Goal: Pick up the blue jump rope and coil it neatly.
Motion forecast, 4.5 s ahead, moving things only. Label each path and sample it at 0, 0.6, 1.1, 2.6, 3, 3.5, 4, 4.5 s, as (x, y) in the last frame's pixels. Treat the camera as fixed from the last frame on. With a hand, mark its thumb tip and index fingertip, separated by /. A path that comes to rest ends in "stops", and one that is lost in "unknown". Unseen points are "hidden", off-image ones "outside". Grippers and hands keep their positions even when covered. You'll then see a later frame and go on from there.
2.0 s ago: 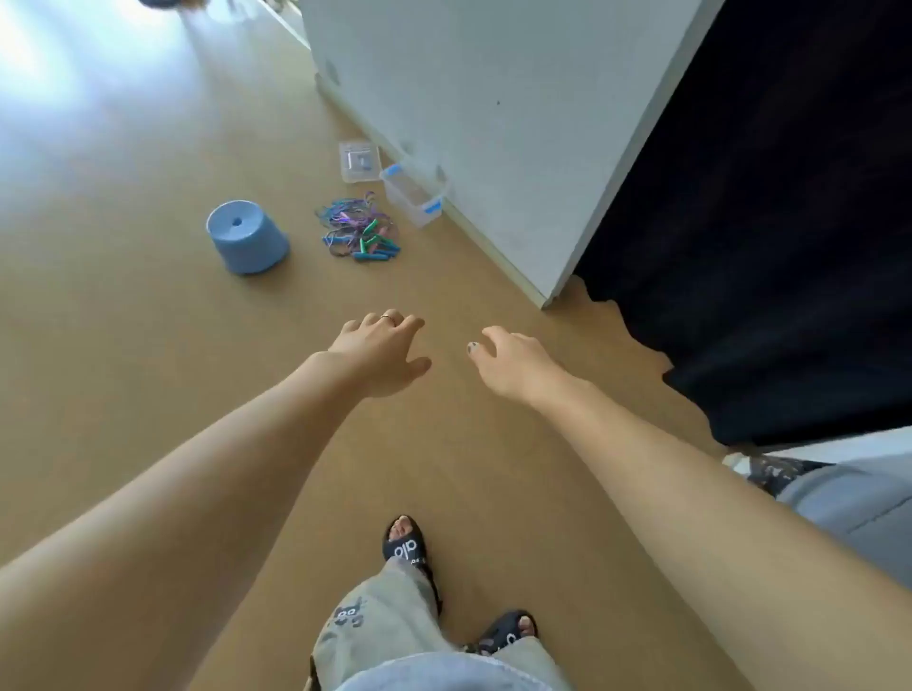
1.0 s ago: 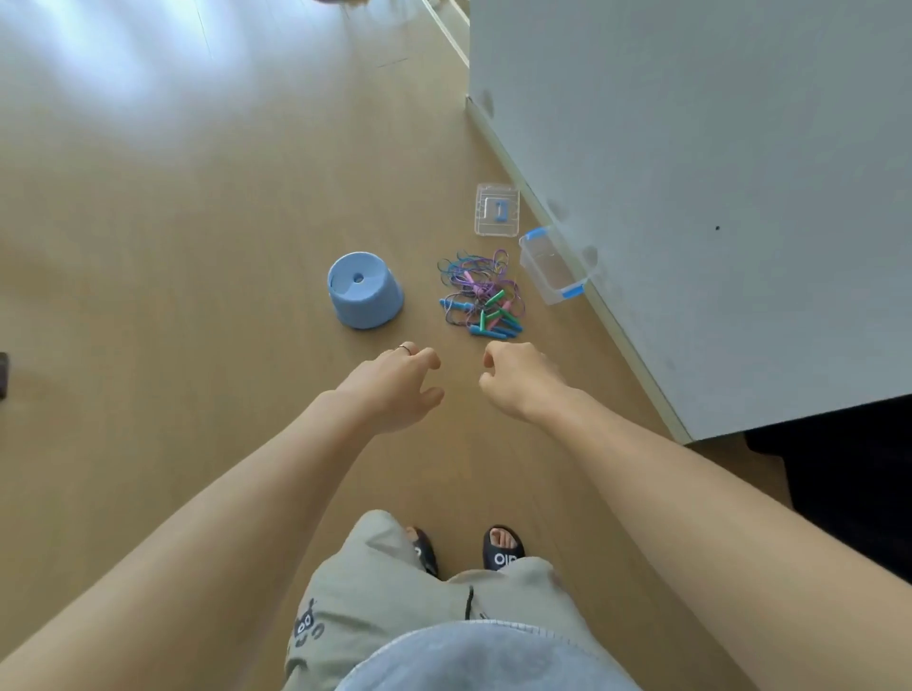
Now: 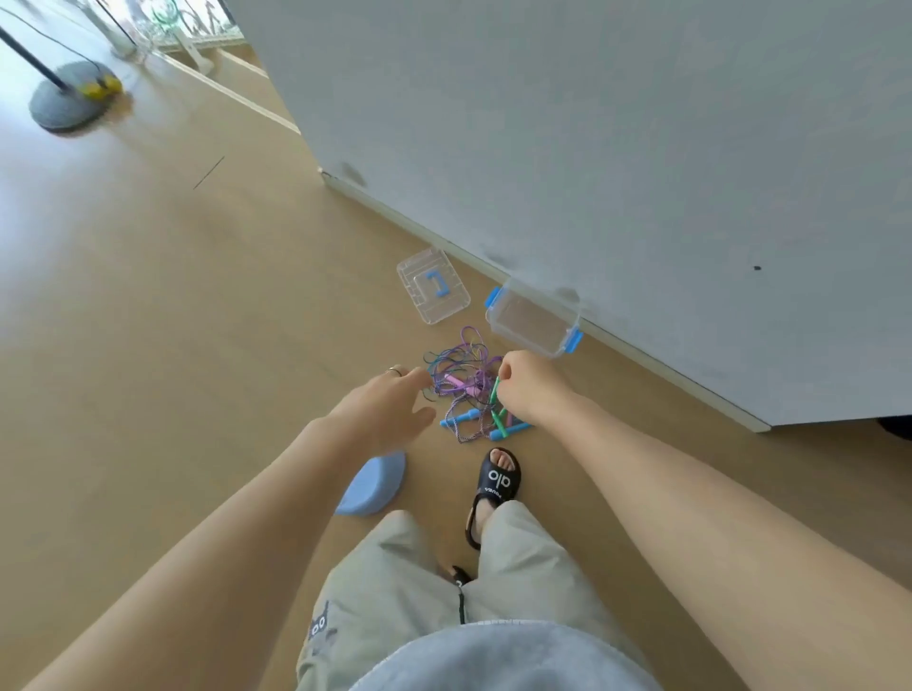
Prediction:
blue jump rope with green handles: (447, 378) (447, 378) (447, 378) (443, 371) (441, 332) (439, 313) (442, 315) (449, 307)
left hand: (431, 405)/(429, 379) (452, 266)/(457, 254) (432, 322)/(446, 312) (440, 347)/(454, 334) (452, 324)/(457, 312) (449, 313)/(434, 316) (460, 306)/(445, 310) (468, 297)/(451, 300)
right hand: (511, 385)/(503, 383) (506, 281)/(497, 281) (462, 334)/(469, 331) (468, 341)/(469, 344) (450, 293)/(447, 310) (487, 316)/(490, 314) (461, 286)/(465, 302) (482, 287)/(477, 291)

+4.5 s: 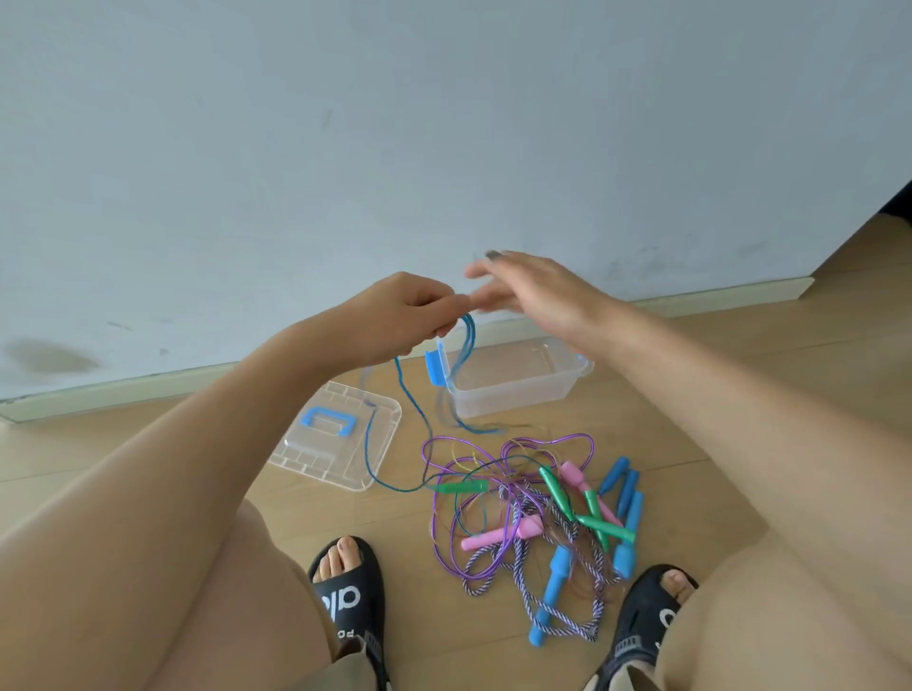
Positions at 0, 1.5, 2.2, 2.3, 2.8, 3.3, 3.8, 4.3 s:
blue jump rope with green handles: (428, 382) (445, 385) (442, 390) (442, 386) (452, 342) (444, 379) (459, 368) (443, 390)
left hand: (475, 298)/(438, 339) (454, 292)/(425, 333) (460, 302)/(424, 339) (444, 305)/(410, 340) (411, 302)/(382, 339) (437, 304)/(415, 338) (430, 308)/(412, 337) (433, 297)/(419, 330)
right hand: (484, 262)/(468, 293) (454, 270)/(493, 311) (437, 285)/(453, 318) (454, 291)/(468, 317) (534, 298)/(541, 318) (458, 315)/(466, 323) (529, 316)/(516, 316) (450, 329)/(473, 344)

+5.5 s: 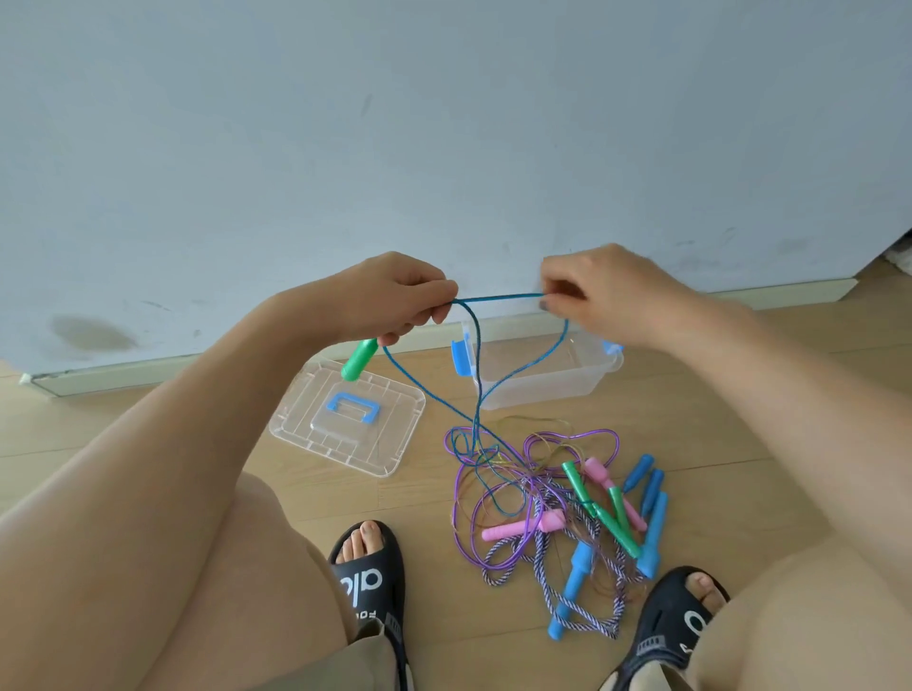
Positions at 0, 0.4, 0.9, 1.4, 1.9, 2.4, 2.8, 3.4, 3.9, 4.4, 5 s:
blue jump rope with green handles: (475, 370) (456, 393) (474, 385) (461, 379) (461, 394) (469, 367) (460, 374) (467, 354) (462, 368) (476, 363) (487, 347)
left hand: (452, 291)/(434, 324) (475, 286)/(452, 317) (476, 286)/(456, 322) (473, 283)/(455, 315) (463, 287)/(448, 322) (454, 289)/(438, 321) (457, 283)/(441, 318) (445, 286)/(427, 321) (473, 287)/(453, 321) (471, 282)/(451, 319) (490, 282)/(452, 325)
right hand: (548, 297)/(567, 302) (470, 320)/(479, 311) (505, 298)/(523, 316) (502, 319)/(498, 295) (482, 298)/(502, 309) (564, 336)/(548, 315) (463, 311)/(485, 308) (564, 285)/(584, 300) (470, 316)/(478, 320) (493, 290)/(499, 304) (479, 268)/(491, 307)

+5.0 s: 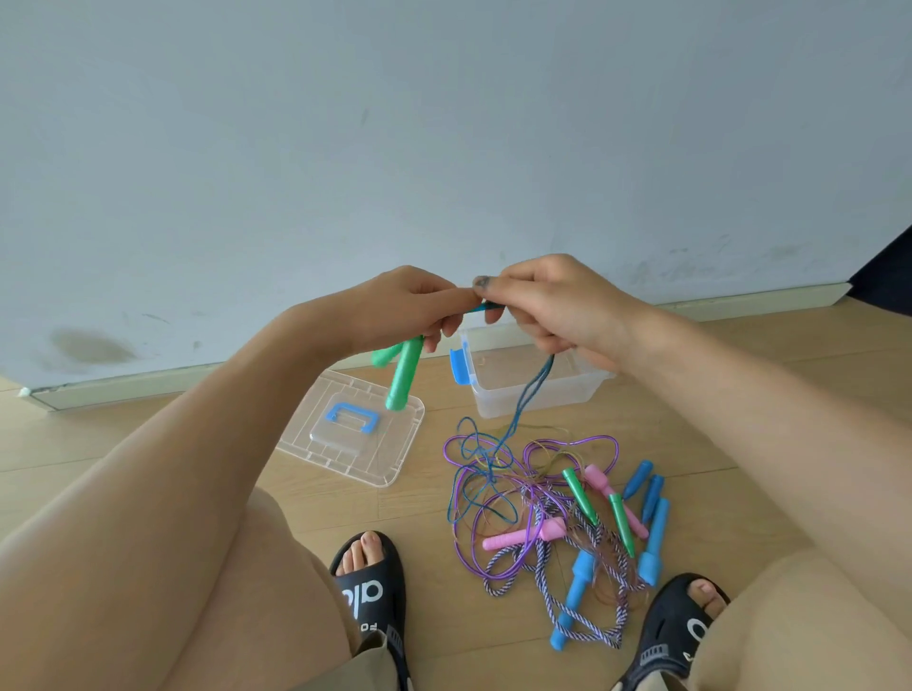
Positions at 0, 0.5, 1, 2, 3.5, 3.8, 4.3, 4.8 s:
blue jump rope with green handles: (484, 356) (516, 328) (514, 341) (508, 354) (513, 312) (522, 340) (550, 337) (466, 301)
left hand: (487, 292)/(449, 335) (471, 337)/(445, 339) (499, 345)/(473, 346) (525, 382)/(466, 349) (507, 314)/(482, 310) (515, 350)/(507, 326) (529, 348)/(519, 332) (440, 304)/(417, 314)
right hand: (475, 279)/(488, 317) (534, 259)/(532, 301) (488, 291)/(515, 320) (516, 352)/(552, 369) (535, 303)/(546, 336) (514, 302)/(548, 334) (497, 286)/(546, 322) (483, 337)/(498, 375)

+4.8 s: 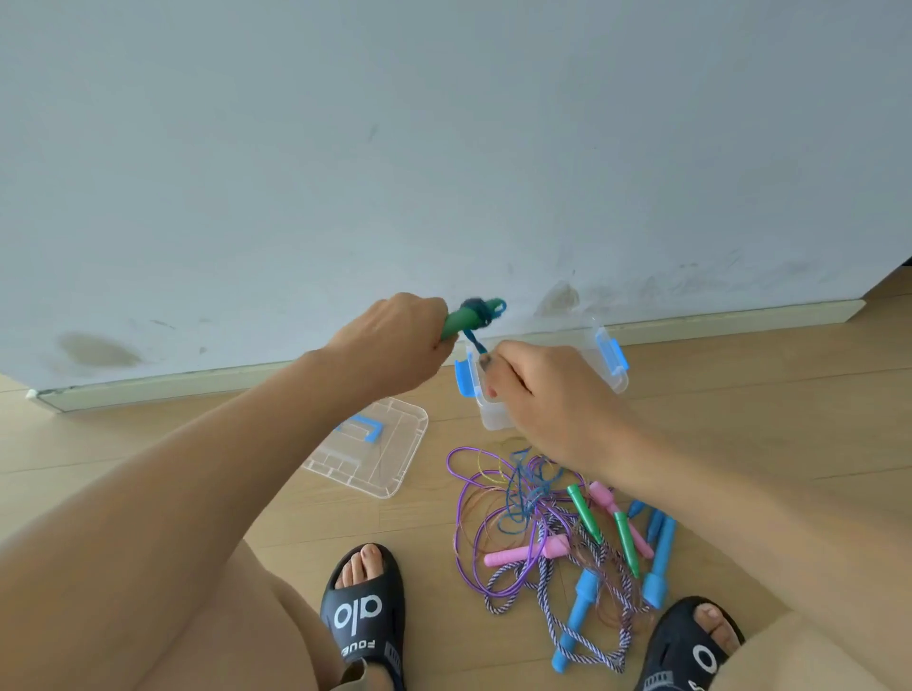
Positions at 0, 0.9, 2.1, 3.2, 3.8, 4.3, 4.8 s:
blue jump rope with green handles: (473, 319) (529, 340) (504, 322) (479, 349) (533, 367) (487, 333) (478, 340)
left hand: (446, 321)/(423, 330) (516, 354)/(486, 361) (486, 348)/(458, 354) (459, 357)/(438, 368) (502, 394)/(484, 391) (456, 348)/(430, 354) (445, 364)/(426, 372)
right hand: (490, 358)/(504, 397) (503, 319)/(540, 349) (499, 333)/(539, 368) (491, 327)/(561, 348) (476, 317)/(533, 354) (494, 354)/(507, 397) (466, 381)/(493, 408)

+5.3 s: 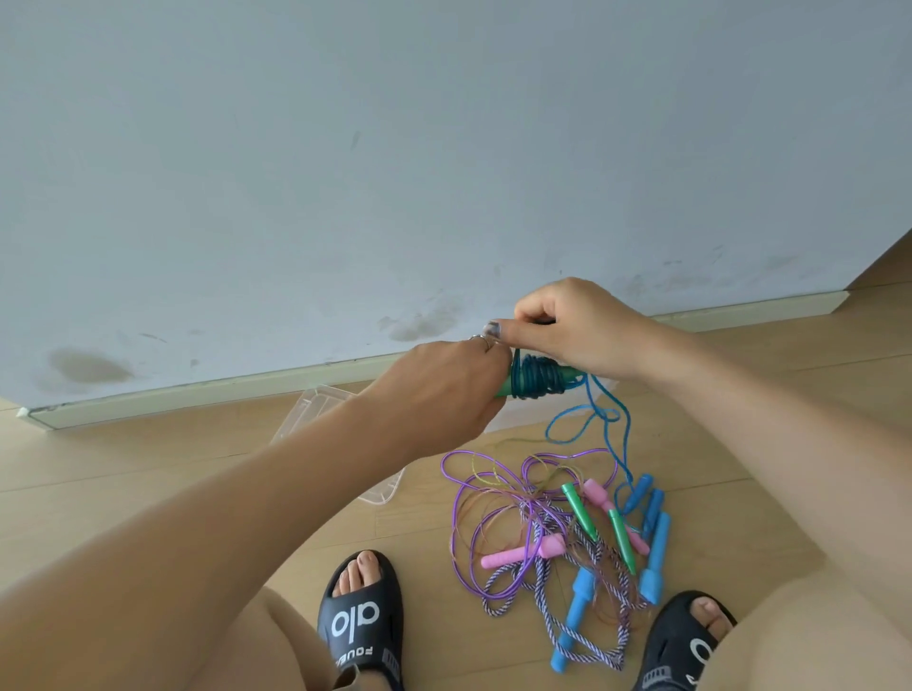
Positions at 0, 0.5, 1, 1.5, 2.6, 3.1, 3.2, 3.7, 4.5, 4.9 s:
blue jump rope with green handles: (533, 376) (487, 314) (472, 372) (502, 334) (453, 369) (509, 353) (509, 353) (485, 378) (511, 350) (442, 287)
left hand: (500, 379)/(495, 357) (476, 340)/(446, 354) (441, 362)/(441, 366) (481, 355)/(461, 353) (409, 369)/(413, 366) (483, 371)/(479, 349) (486, 369)/(484, 338) (453, 381)/(462, 364) (488, 388)/(505, 338) (436, 342)/(433, 314)
right hand: (487, 325)/(551, 341) (502, 335)/(540, 377) (444, 330)/(509, 356) (495, 325)/(541, 341) (469, 355)/(528, 370) (519, 327)/(565, 340) (523, 362)/(553, 380) (477, 404)/(528, 416) (509, 360)/(521, 401) (491, 353)/(497, 389)

